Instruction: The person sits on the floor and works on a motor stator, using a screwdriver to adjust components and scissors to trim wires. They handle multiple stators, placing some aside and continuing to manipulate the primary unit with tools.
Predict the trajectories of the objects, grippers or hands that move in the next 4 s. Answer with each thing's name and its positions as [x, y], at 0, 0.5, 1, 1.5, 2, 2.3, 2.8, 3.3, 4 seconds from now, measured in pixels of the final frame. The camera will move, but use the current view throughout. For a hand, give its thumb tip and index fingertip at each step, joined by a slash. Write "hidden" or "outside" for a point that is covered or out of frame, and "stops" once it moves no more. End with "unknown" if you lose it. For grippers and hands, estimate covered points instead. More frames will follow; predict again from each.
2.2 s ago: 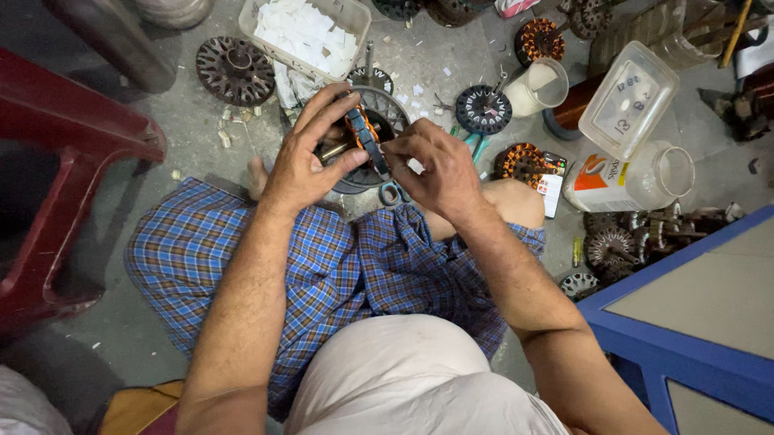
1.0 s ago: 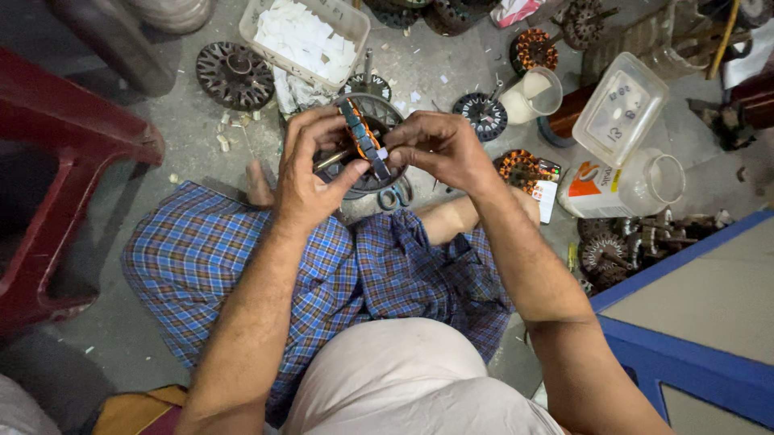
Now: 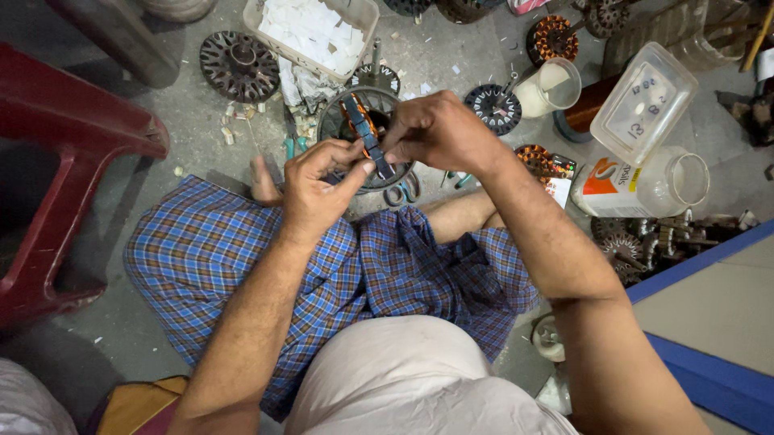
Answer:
copper-wound stator with shaft: [366, 135] [365, 134] [382, 141] [365, 143] [345, 142] [349, 142] [349, 144] [354, 142] [373, 139]
left hand: [369, 163]/[358, 158] [359, 156]/[353, 146] [367, 161]/[348, 126] [369, 191]/[340, 116] [351, 192]/[326, 125] [355, 191]/[331, 124] [354, 199]/[325, 124] [359, 196]/[333, 120] [383, 186]/[346, 88]
right hand: [387, 159]/[389, 149] [384, 154]/[388, 139] [558, 171]/[562, 166] [563, 215]/[575, 197] [568, 201]/[580, 181] [573, 202]/[585, 181] [571, 225]/[583, 214] [544, 248]/[555, 228] [589, 217]/[605, 204]

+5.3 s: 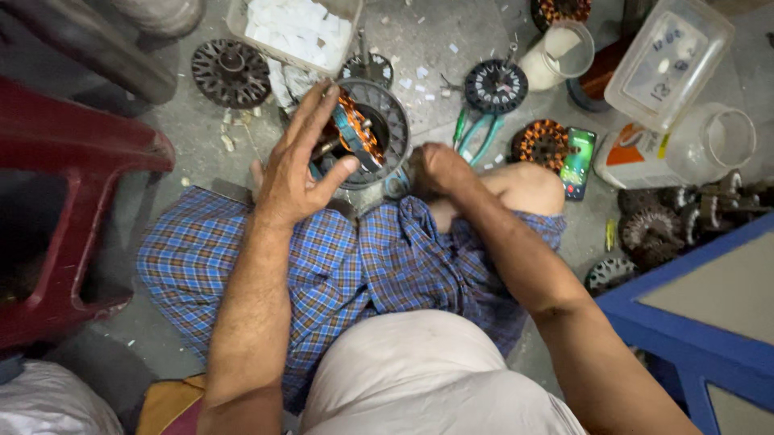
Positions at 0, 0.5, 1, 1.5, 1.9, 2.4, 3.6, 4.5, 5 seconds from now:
green-handled screwdriver: [457, 133] [461, 124] [459, 129] [433, 166] [414, 188] [429, 143] [425, 179] [402, 161] [410, 126]
left hand: [358, 162]/[332, 88] [360, 165]/[348, 99] [354, 162]/[345, 100] [357, 166]/[351, 107] [357, 166]/[350, 108] [356, 163]/[353, 113] [358, 161]/[335, 100] [369, 167]/[345, 153] [370, 165]/[346, 150]
right hand: [416, 166]/[417, 159] [460, 120]/[466, 132] [445, 146]/[453, 119] [399, 167]/[433, 142] [388, 174]/[412, 164] [394, 148]/[426, 126] [389, 157]/[416, 149] [374, 140]/[386, 132] [378, 133]/[398, 92]

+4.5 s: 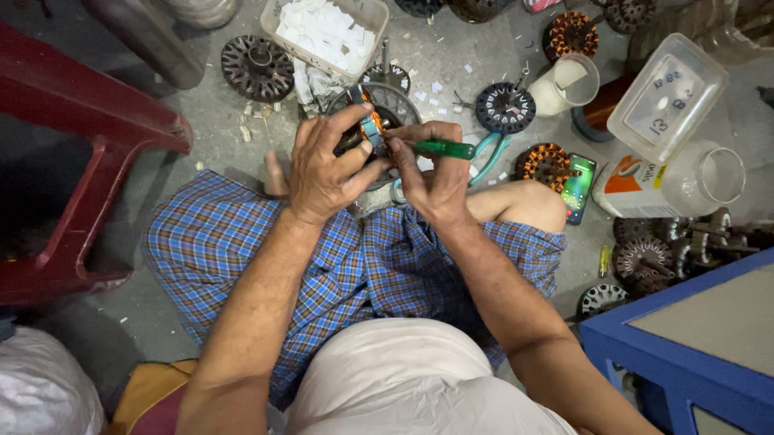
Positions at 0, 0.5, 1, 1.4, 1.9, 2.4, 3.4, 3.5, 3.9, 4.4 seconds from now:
green-handled screwdriver: [433, 147] [441, 119] [437, 126] [468, 127] [424, 171] stops
small white insulation paper piece: hidden hidden hidden hidden hidden [455, 97] [402, 197] [406, 180] [394, 145] [391, 144]
left hand: [386, 166]/[367, 149] [387, 165]/[367, 147] [390, 165]/[371, 148] [377, 150]/[362, 133] [307, 110]/[308, 107] [318, 116]/[313, 112] [393, 201]/[386, 193] [380, 171]/[374, 157] [370, 161]/[365, 97] [372, 158]/[365, 98]
right hand: [396, 140]/[410, 131] [399, 134]/[423, 98] [397, 138]/[418, 114] [461, 164]/[467, 135] [442, 118]/[450, 115] [450, 105]/[451, 107] [410, 205]/[409, 186] [414, 185]/[412, 168] [399, 155]/[400, 140] [398, 152]/[401, 142]

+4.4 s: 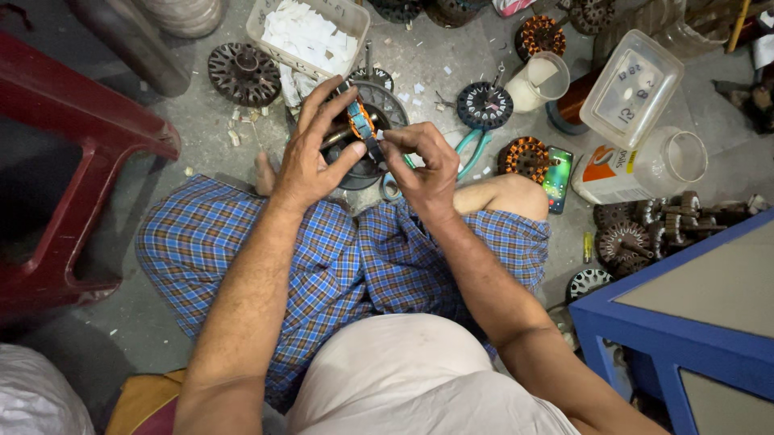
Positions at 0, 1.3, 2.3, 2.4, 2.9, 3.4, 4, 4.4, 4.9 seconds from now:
left hand: [362, 150]/[353, 91] [362, 144]/[356, 97] [360, 153]/[344, 112] [361, 154]/[347, 113] [352, 149]/[343, 122] [355, 149]/[346, 134] [357, 148]/[349, 135] [351, 148]/[347, 137] [346, 142]/[341, 129]
right hand: [387, 143]/[390, 133] [383, 143]/[382, 134] [376, 143]/[374, 134] [375, 144]/[375, 135] [376, 137]/[374, 130] [375, 138]/[374, 130] [373, 141]/[375, 131] [366, 134]/[378, 127] [370, 135]/[375, 127]

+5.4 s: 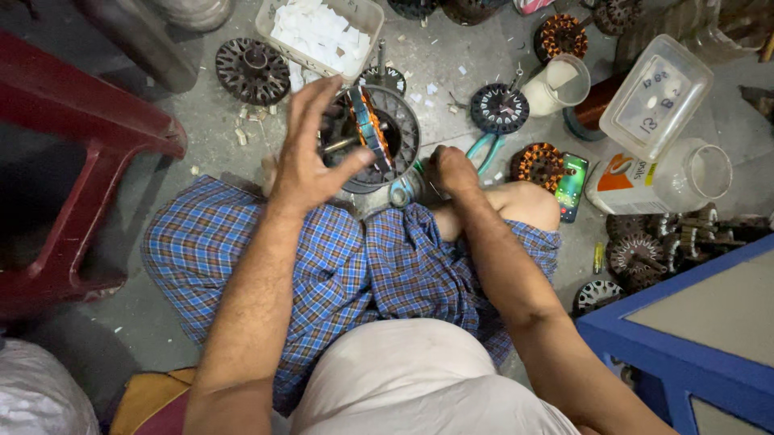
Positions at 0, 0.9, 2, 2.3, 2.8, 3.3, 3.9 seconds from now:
green-handled screwdriver: [422, 172] [479, 142] [434, 145] [449, 138] [448, 168] [447, 166] [413, 147]
left hand: [371, 156]/[336, 82] [375, 164]/[364, 92] [372, 160]/[369, 101] [369, 158]/[365, 100] [369, 157]/[364, 99] [382, 165]/[354, 109] [384, 168]/[358, 152]
right hand: [428, 170]/[432, 159] [457, 145]/[476, 133] [400, 150]/[425, 134] [409, 145]/[437, 128] [404, 158]/[433, 152] [408, 155]/[436, 148] [386, 143]/[401, 132]

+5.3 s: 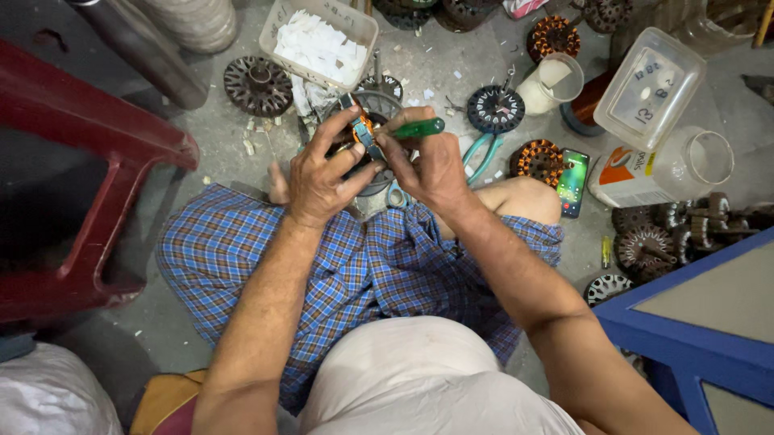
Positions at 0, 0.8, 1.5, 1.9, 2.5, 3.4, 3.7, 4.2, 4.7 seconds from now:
green-handled screwdriver: [411, 130] [448, 158] [448, 158] [448, 158] [448, 158] hidden hidden hidden hidden
small white insulation paper piece: hidden hidden hidden [417, 141] [406, 239] [388, 149] [382, 145] [375, 145] hidden
left hand: [380, 170]/[360, 151] [308, 112]/[306, 109] [308, 115]/[300, 111] [372, 179]/[365, 164] [400, 242]/[396, 237] [362, 165]/[343, 105] [364, 162]/[349, 104] [362, 160]/[351, 107] [360, 156]/[351, 111]
right hand: [381, 138]/[395, 120] [441, 120]/[436, 109] [428, 104]/[429, 107] [428, 138]/[427, 138] [415, 242]/[414, 230] [392, 160]/[389, 142] [386, 154]/[387, 142] [382, 153]/[388, 148] [380, 154]/[386, 148]

